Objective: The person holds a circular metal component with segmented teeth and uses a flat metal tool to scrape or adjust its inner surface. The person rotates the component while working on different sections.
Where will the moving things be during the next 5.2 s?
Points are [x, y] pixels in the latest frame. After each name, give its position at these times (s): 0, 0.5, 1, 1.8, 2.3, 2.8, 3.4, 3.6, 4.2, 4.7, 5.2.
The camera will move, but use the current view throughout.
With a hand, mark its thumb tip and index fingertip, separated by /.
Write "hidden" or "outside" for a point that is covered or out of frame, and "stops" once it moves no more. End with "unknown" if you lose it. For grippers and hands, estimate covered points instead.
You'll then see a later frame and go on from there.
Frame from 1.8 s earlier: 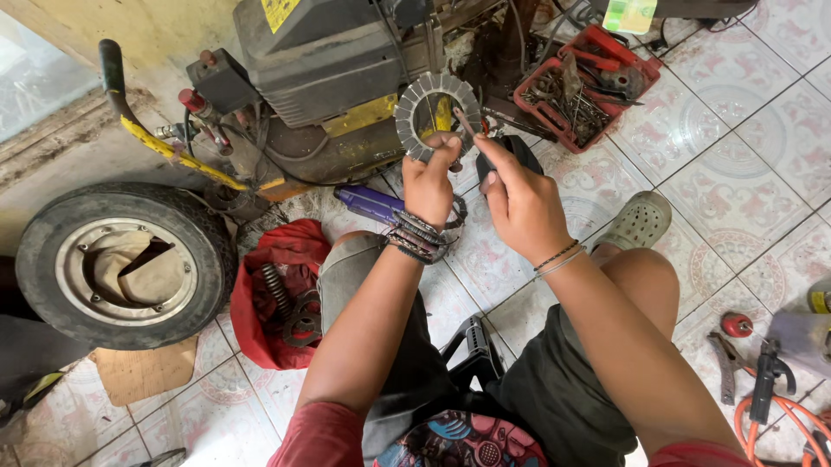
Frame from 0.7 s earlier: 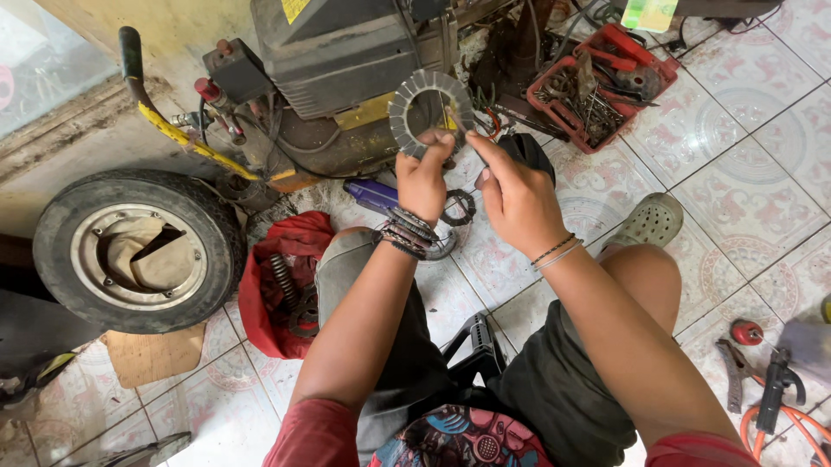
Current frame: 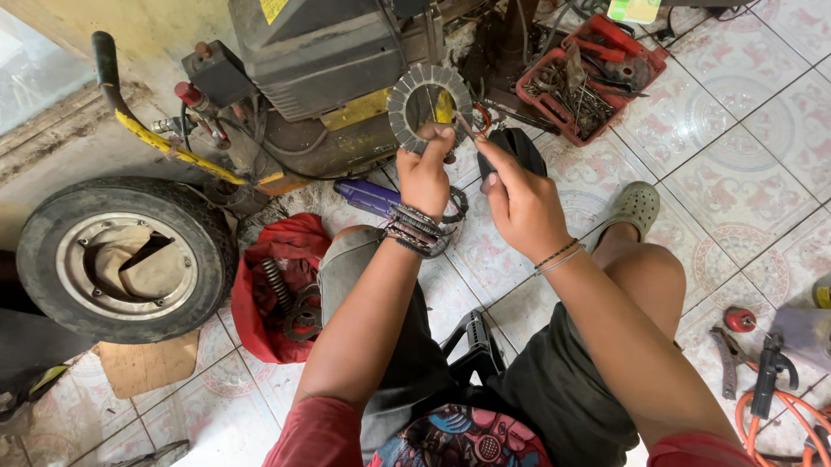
segmented metal clutch ring: [428, 109] [436, 106] [439, 111] [433, 115] [447, 116] [444, 117] [440, 115] [438, 113] [433, 114] [458, 124] [453, 123]
left hand: [446, 130]/[453, 139] [450, 129]/[459, 138] [456, 134]/[466, 142] [450, 133]/[460, 137] [463, 136]/[471, 148] [465, 140]/[472, 149] [456, 138]/[467, 147] [458, 133]/[466, 143] [449, 133]/[461, 148] [475, 144]/[482, 156] [470, 145]/[476, 154]

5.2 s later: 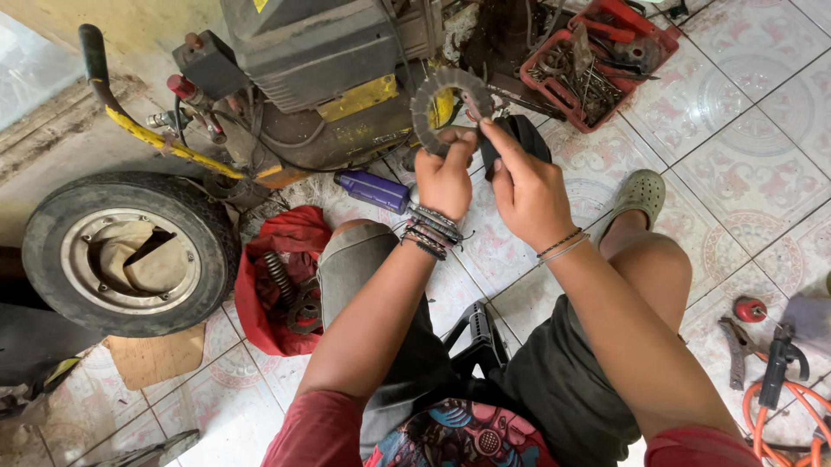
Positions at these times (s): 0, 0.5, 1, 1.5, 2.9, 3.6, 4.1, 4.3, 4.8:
segmented metal clutch ring: [451, 113] [442, 110] [413, 98] [439, 108] [428, 106] [438, 113] [435, 118] [416, 107] [413, 108]
flat hacksaw blade: [476, 113] [473, 119] [462, 125] [471, 119] [466, 123] [465, 119] [463, 124] [456, 127] [451, 124]
left hand: [469, 135]/[475, 146] [456, 131]/[466, 144] [430, 119]/[434, 121] [457, 133]/[464, 141] [445, 127]/[461, 136] [452, 133]/[458, 145] [450, 139]/[458, 151] [430, 124]/[442, 141] [435, 128]/[443, 146]
right hand: [505, 161]/[483, 127] [501, 162]/[476, 126] [501, 170]/[473, 138] [501, 165]/[477, 127] [496, 169]/[471, 137] [494, 165]/[470, 130] [493, 169]/[469, 135] [489, 173]/[463, 137] [485, 170]/[458, 136]

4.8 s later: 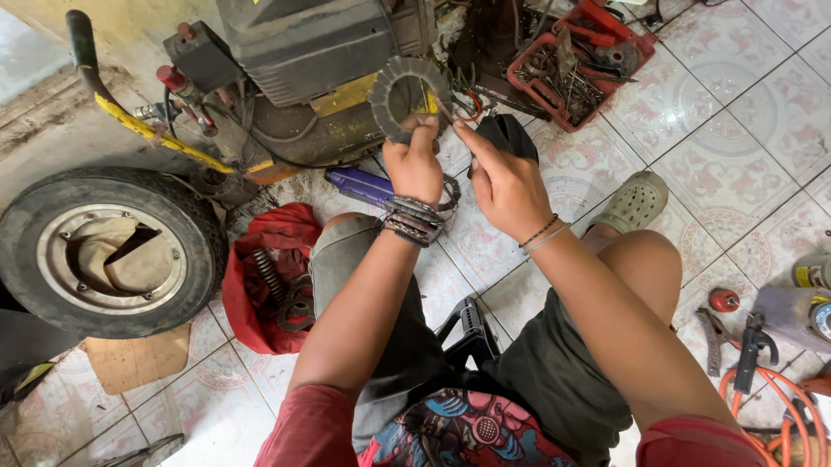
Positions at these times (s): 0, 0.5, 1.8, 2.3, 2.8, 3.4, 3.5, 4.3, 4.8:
segmented metal clutch ring: [410, 100] [427, 108] [419, 105] [442, 100] [421, 96] [430, 98] [424, 95] [430, 100] [416, 79]
flat hacksaw blade: [449, 115] [450, 106] [449, 119] [473, 115] [464, 122] [466, 116] [461, 118] [465, 117] [498, 103]
left hand: [432, 120]/[440, 138] [444, 131]/[450, 144] [434, 127]/[439, 135] [457, 126]/[461, 135] [437, 115]/[446, 126] [448, 121]/[454, 130] [439, 118]/[446, 128] [452, 124]/[458, 127] [436, 107]/[446, 118]
right hand: [481, 161]/[456, 126] [475, 151]/[451, 113] [478, 161]/[453, 127] [496, 161]/[476, 129] [489, 164]/[470, 132] [491, 160]/[471, 131] [490, 160]/[469, 127] [488, 159]/[468, 122] [516, 149]/[507, 112]

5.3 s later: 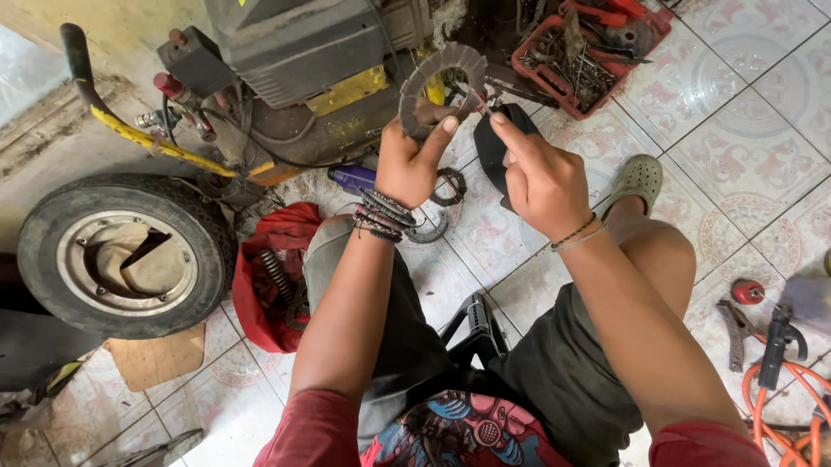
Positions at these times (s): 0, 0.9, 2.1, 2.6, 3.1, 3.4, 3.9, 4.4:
segmented metal clutch ring: [443, 92] [405, 107] [479, 125] [459, 182] [457, 134] [454, 129] stops
flat hacksaw blade: [486, 106] [452, 151] [545, 154] [515, 167] [506, 130] [488, 107] [465, 118] [451, 135]
left hand: [451, 117]/[457, 109] [411, 135]/[417, 138] [492, 195]/[489, 110] [468, 162]/[467, 180] [432, 106]/[454, 119] [433, 98]/[452, 118] [427, 102]/[441, 137] [423, 102]/[441, 127]
right hand: [522, 151]/[496, 116] [507, 184]/[468, 159] [528, 134]/[561, 66] [494, 161]/[497, 98] [512, 150]/[504, 104] [512, 150]/[491, 114] [498, 163]/[472, 131] [490, 175]/[459, 148]

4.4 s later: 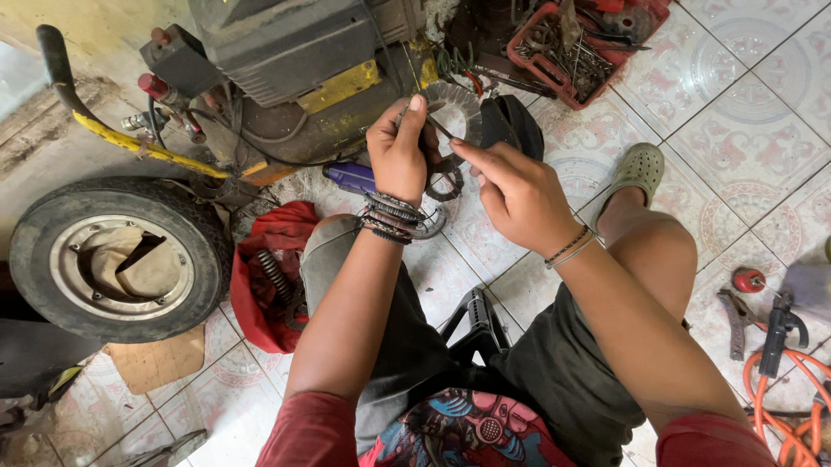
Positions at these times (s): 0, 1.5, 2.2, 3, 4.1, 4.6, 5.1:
segmented metal clutch ring: [444, 127] [451, 136] [451, 136] [451, 131] [445, 156] [467, 163] [462, 169]
flat hacksaw blade: [447, 134] [463, 114] [463, 116] [517, 159] [619, 68] [605, 86] [617, 89]
left hand: [418, 100]/[436, 125] [427, 110]/[449, 120] [426, 109]/[450, 138] [420, 108]/[445, 110] [432, 113]/[427, 147] [461, 122]/[452, 154] [461, 128]/[462, 157]
right hand: [488, 174]/[455, 147] [497, 165]/[469, 125] [499, 168]/[466, 127] [513, 152]/[510, 100] [558, 85]/[526, 84] [524, 111]/[541, 125] [521, 122]/[543, 126]

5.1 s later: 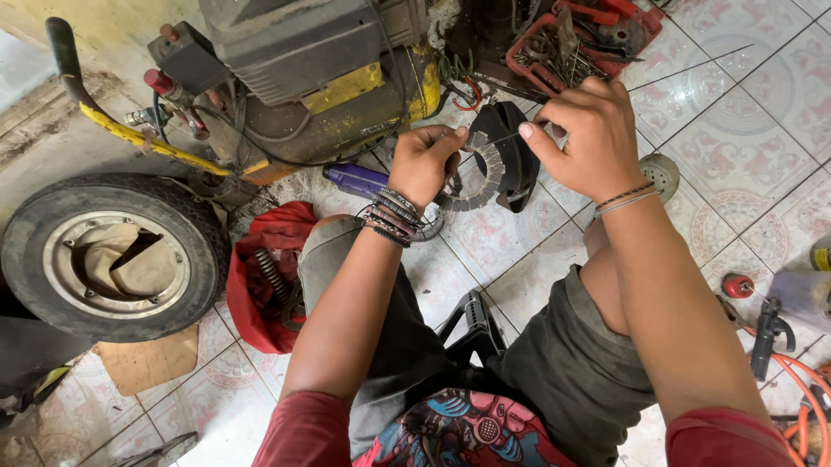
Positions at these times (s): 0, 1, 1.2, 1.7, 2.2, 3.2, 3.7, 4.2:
segmented metal clutch ring: [465, 170] [463, 172] [461, 171] [454, 139] [440, 135] stops
flat hacksaw blade: [615, 95] [610, 92] [610, 92] [503, 100] [483, 107] [447, 112] stops
left hand: [465, 130]/[465, 158] [465, 131]/[454, 163] [463, 132]/[450, 163] [429, 116]/[441, 127] [411, 106]/[424, 106] stops
right hand: [523, 125]/[544, 130] [515, 130]/[539, 132] [513, 133]/[537, 134] [522, 118]/[513, 116] [505, 143]/[491, 85] [483, 162]/[450, 118] stops

